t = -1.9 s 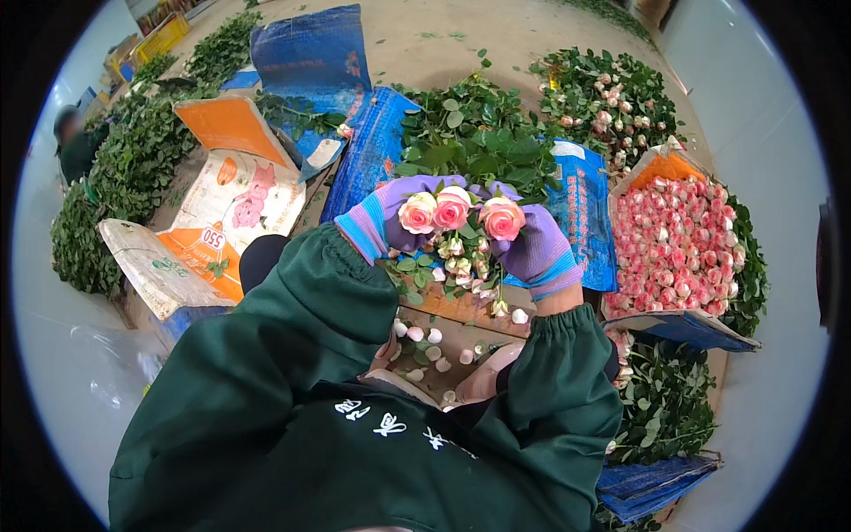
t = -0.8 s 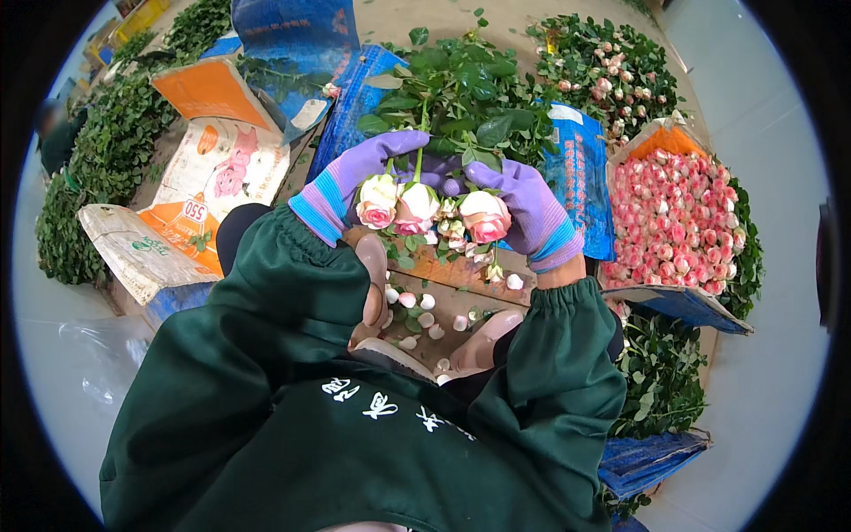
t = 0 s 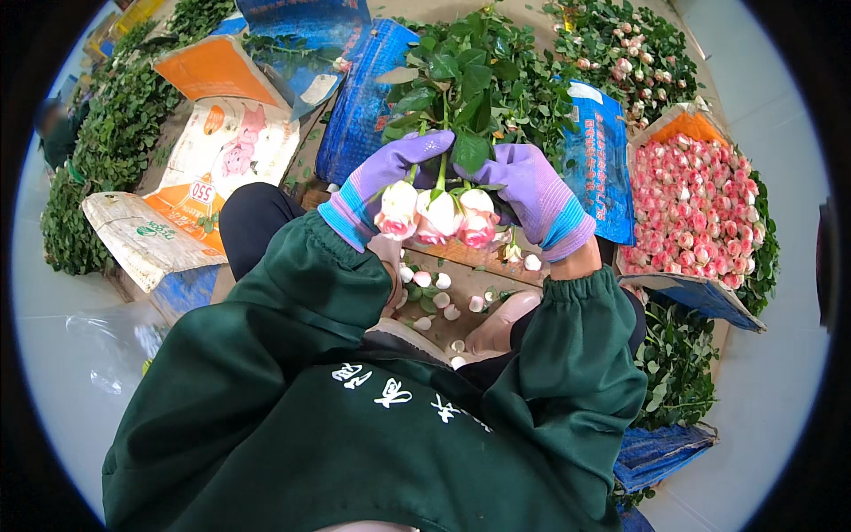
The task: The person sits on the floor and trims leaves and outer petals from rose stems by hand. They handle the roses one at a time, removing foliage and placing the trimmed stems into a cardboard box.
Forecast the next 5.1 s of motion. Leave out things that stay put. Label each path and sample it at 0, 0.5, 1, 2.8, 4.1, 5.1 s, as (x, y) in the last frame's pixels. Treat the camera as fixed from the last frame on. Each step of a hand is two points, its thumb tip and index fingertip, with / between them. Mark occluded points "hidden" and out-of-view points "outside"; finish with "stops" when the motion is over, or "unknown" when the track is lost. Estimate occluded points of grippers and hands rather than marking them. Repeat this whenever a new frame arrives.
bunch of three pink-white roses: (447, 146) (391, 121) (396, 131) (445, 163) (448, 157) (437, 164)
left hand: (445, 133)/(470, 143) (390, 112)/(420, 106) (389, 121)/(403, 120) (450, 199)/(456, 152) (452, 159)/(442, 170) (441, 145)/(446, 152)
right hand: (461, 171)/(468, 179) (530, 184)/(534, 174) (482, 202)/(492, 192) (434, 238)/(442, 199) (457, 220)/(453, 197) (473, 209)/(468, 208)

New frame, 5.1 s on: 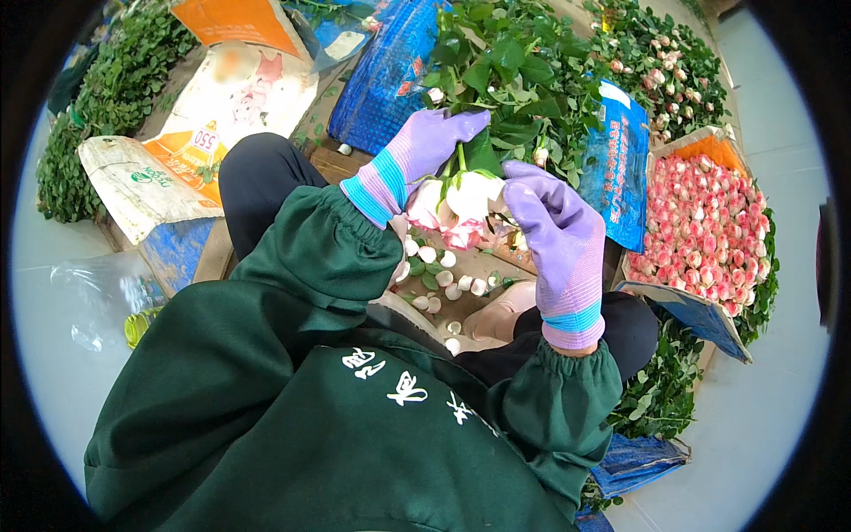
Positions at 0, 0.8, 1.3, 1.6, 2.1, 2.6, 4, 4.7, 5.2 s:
bunch of three pink-white roses: (473, 137) (467, 131) (478, 140) (520, 170) (536, 169) (724, 199) hidden hidden hidden
cream-pink rose with leafy stem: hidden hidden hidden hidden hidden hidden hidden (632, 99) (598, 92)
pink rose with leafy stem: hidden hidden hidden hidden hidden hidden hidden (639, 90) (614, 99)
left hand: (483, 117)/(484, 127) (475, 114)/(478, 134) (449, 149)/(489, 127) (474, 219)/(487, 205) (475, 254)/(480, 239) (642, 223)/(640, 218) (514, 30)/(519, 34) (515, 53)/(518, 58) (615, 117)/(595, 140)
right hand: (518, 192)/(510, 189) (496, 210)/(521, 199) (556, 218)/(555, 214) (514, 199)/(499, 191) (499, 189)/(496, 179) (694, 216)/(692, 202) (556, 147)/(577, 152) (628, 100)/(630, 99) (608, 73)/(591, 73)

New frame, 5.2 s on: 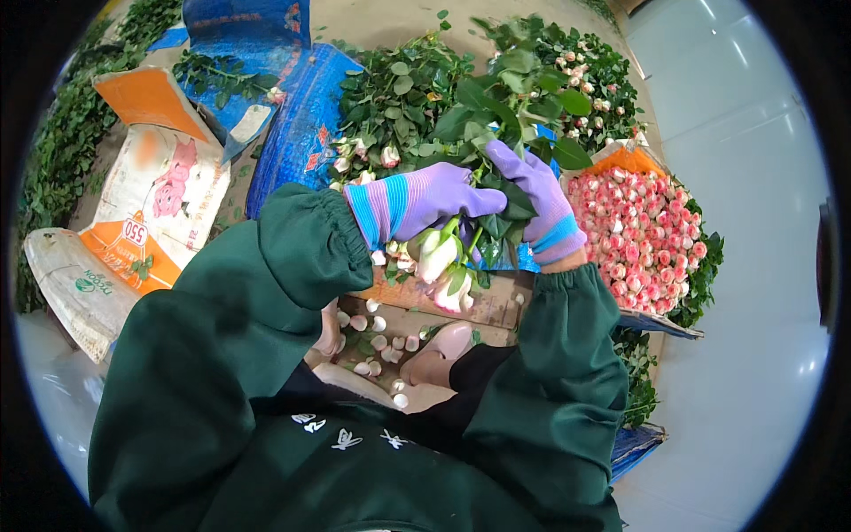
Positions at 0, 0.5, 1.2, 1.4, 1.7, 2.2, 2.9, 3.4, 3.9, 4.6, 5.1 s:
cream-pink rose with leafy stem: (489, 166) (449, 176) (437, 181) (434, 186) (420, 153) (361, 101) (275, 200) (157, 215) (141, 131) (135, 146) (199, 109)
pink rose with leafy stem: (508, 166) (505, 177) (511, 186) (505, 184) (554, 164) (561, 156) (559, 196) (550, 213) (489, 208) (317, 274) (324, 281)
left hand: (507, 195)/(488, 219) (469, 169)/(468, 187) (466, 154)/(488, 173) (461, 162)/(469, 184) (387, 189)/(388, 187) (312, 159)/(327, 153) (131, 304)/(154, 275) (54, 347)/(57, 320) (178, 168)/(191, 157) (189, 152)/(198, 143) (198, 133)/(213, 123)
right hand: (500, 142)/(484, 141) (521, 158)/(508, 159) (539, 166)/(514, 153) (528, 153)/(504, 146) (549, 161)/(535, 155) (557, 197)/(550, 191) (579, 227)/(583, 222) (567, 225)/(570, 225) (511, 231)/(513, 227) (352, 298)/(351, 298) (346, 294)/(346, 290)

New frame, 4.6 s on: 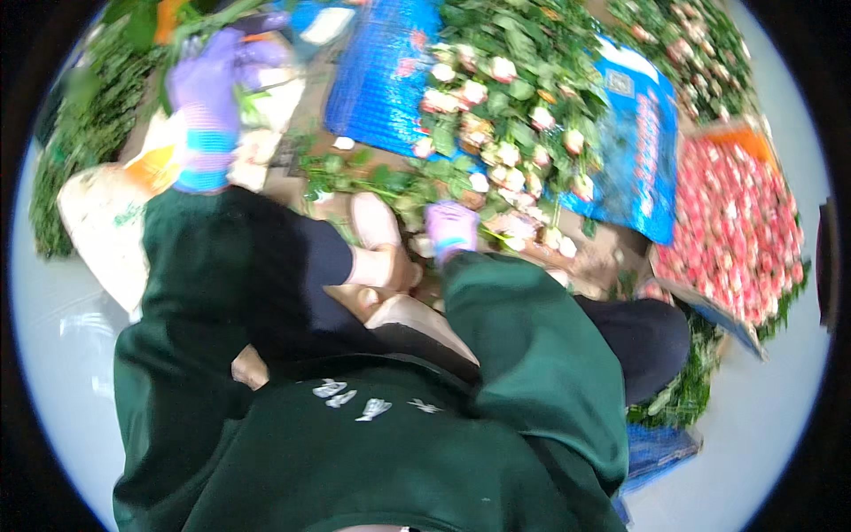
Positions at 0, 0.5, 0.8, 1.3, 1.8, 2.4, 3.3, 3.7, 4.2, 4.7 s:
cream-pink rose with leafy stem: (166, 47) outside outside outside outside outside hidden hidden hidden hidden
pink rose with leafy stem: (406, 193) (412, 201) (422, 182) (813, 281) (790, 321) (799, 287) hidden hidden hidden hidden
pale rose with leafy stem: hidden hidden hidden hidden hidden hidden hidden (448, 186) (414, 192) (417, 200)
left hand: (244, 41)/(259, 31) (256, 15)/(280, 5) outside (333, 17)/(353, 26) (452, 7)/(453, 13) (462, 34)/(467, 16) (495, 290)/(499, 263) (453, 297)/(457, 285) (456, 301)/(458, 289) (444, 298)/(451, 289)
right hand: (445, 225)/(443, 224) (437, 219)/(437, 214) (456, 205)/(453, 195) (814, 286)/(819, 272) (788, 327)/(798, 324) (799, 300)/(805, 303) (526, 192)/(525, 176) (518, 233)/(509, 219) (473, 222)/(467, 211) (453, 226)/(452, 221)

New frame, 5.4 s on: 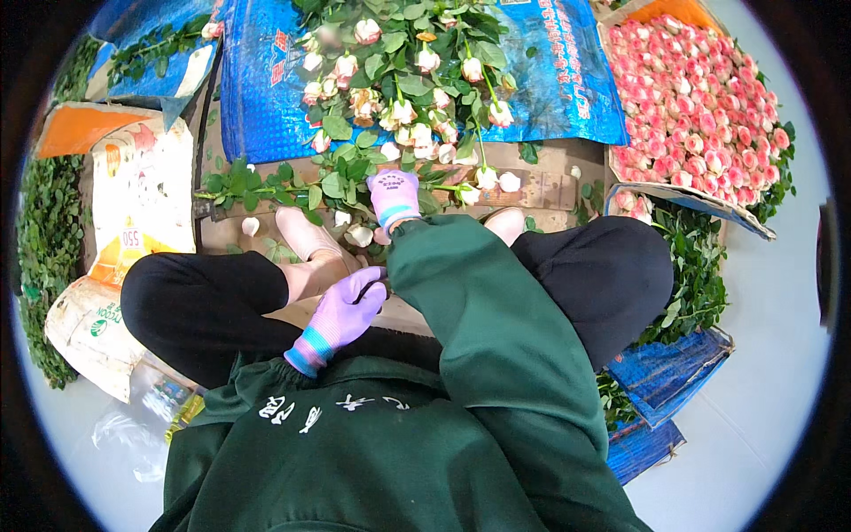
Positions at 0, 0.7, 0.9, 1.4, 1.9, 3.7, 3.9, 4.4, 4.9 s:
pale rose with leafy stem: (332, 190) (804, 273) (750, 300) (674, 298) hidden hidden hidden hidden hidden
pair of peach and pink roses: hidden hidden hidden hidden hidden outside outside (426, 43) (405, 36)
left hand: (379, 290)/(386, 279) (381, 280)/(387, 266) (367, 276)/(373, 263) (374, 257)/(385, 242) (257, 156)/(282, 138) (378, 90)/(389, 87) (418, 56)/(437, 93) (431, 73)/(428, 113) (399, 70)/(424, 89)
right hand: (380, 211)/(377, 187) (808, 290)/(815, 289) (739, 300)/(741, 302) (689, 282)/(697, 282) (687, 283)/(706, 286) outside (583, 4)/(530, 9) (453, 31)/(433, 47) (461, 30)/(444, 30)

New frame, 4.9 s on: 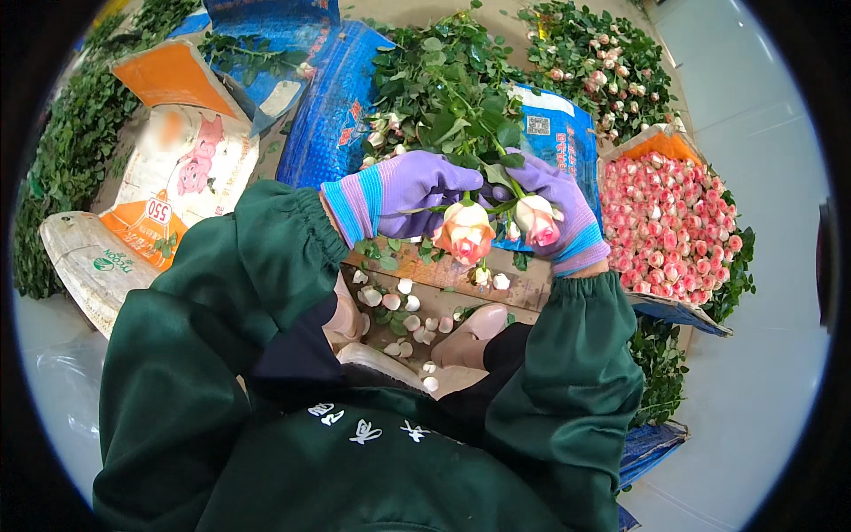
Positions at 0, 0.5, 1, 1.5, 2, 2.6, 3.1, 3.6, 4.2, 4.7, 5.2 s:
pair of peach and pink roses: (481, 160) (487, 169) (478, 169) (463, 164) (440, 170) (435, 179) (443, 169) (425, 162) stops
left hand: (472, 180)/(481, 195) (476, 177)/(489, 193) (467, 169)/(480, 176) (451, 151)/(475, 149) (450, 151)/(465, 158) (449, 159)/(471, 164) (443, 202)/(460, 173) (425, 159)/(454, 163) (440, 196)/(459, 170) (432, 166)/(458, 165) (443, 182)/(463, 174)
right hand: (514, 166)/(502, 162) (511, 181)/(502, 164) (515, 191)/(511, 159) (476, 183)/(475, 156) (500, 198)/(495, 171) (472, 220)/(469, 195) (491, 202)/(484, 181) (509, 225)/(500, 208) (474, 212)/(467, 185) (464, 220)/(475, 201) (467, 216)/(465, 184)

